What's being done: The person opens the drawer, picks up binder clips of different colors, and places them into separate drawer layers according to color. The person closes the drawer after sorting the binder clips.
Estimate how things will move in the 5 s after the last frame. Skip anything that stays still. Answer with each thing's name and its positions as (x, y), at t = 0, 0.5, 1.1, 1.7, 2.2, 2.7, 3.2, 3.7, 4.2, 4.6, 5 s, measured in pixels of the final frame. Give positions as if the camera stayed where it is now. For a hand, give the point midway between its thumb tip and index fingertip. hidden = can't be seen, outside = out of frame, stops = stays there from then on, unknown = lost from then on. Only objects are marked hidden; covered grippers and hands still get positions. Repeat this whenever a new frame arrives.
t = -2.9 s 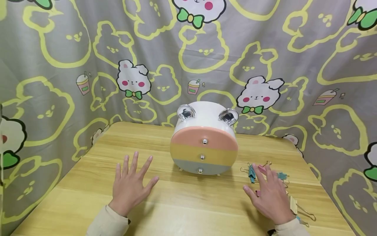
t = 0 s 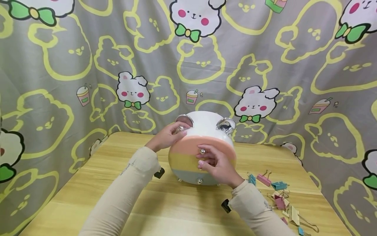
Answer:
peach-pink drawer with silver knob: (203, 147) (202, 148) (203, 150) (203, 153) (202, 157) (202, 161) (202, 164) stops
right hand: (198, 155) (198, 156) (199, 160) (198, 165) (197, 172) (197, 180) (198, 186) (198, 188) (201, 188) (205, 187) (214, 182)

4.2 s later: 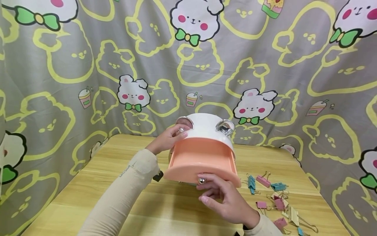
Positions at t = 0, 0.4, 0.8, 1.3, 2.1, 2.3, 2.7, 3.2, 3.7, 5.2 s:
right hand: (201, 188) (205, 186) (214, 182) (235, 176) (253, 173) (253, 177) (255, 193) (256, 207) (255, 210) (255, 203)

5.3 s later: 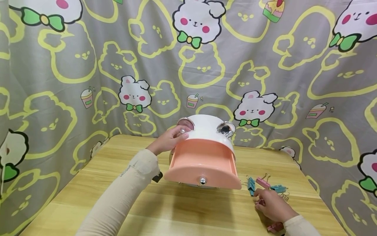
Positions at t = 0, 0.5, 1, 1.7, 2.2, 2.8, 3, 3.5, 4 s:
small pink binder clip: (261, 203) (260, 198) (259, 194) (258, 187) (256, 183) (255, 176) (254, 174) (252, 169) (251, 167)
right hand: (255, 205) (255, 201) (254, 195) (253, 189) (252, 184) (252, 178) (251, 175) (250, 170) (249, 168)

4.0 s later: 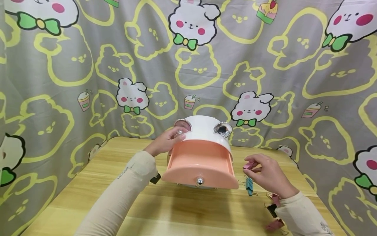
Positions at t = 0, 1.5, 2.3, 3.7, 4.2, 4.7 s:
small pink binder clip: (248, 167) (240, 154) (233, 152) (217, 163) stops
right hand: (246, 167) (238, 157) (230, 155) (225, 154) (233, 156) (242, 163)

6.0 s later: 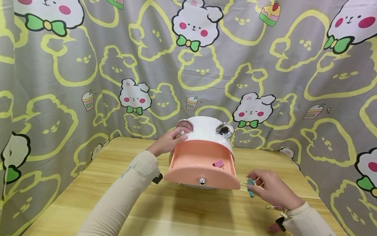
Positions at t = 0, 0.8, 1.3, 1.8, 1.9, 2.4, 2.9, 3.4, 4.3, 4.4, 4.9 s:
larger pink binder clip: (275, 228) (275, 228) (275, 228) hidden hidden hidden (272, 226) (271, 222) (269, 214) (269, 213) (268, 210)
right hand: (248, 185) (250, 200) (256, 211) (261, 223) (261, 225) (263, 227) (268, 227) (269, 226) (265, 220) (265, 219) (264, 216)

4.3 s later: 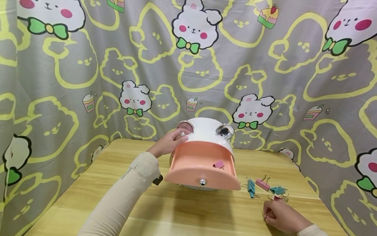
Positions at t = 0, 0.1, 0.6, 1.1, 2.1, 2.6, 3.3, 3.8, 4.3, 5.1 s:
larger pink binder clip: (269, 214) (269, 214) (269, 211) (267, 207) (265, 198) (264, 193) (261, 187) (260, 182) (257, 177) (256, 169)
right hand: (266, 221) (266, 220) (265, 217) (263, 214) (262, 201) (259, 196) (257, 190) (255, 185) (253, 180) (252, 172)

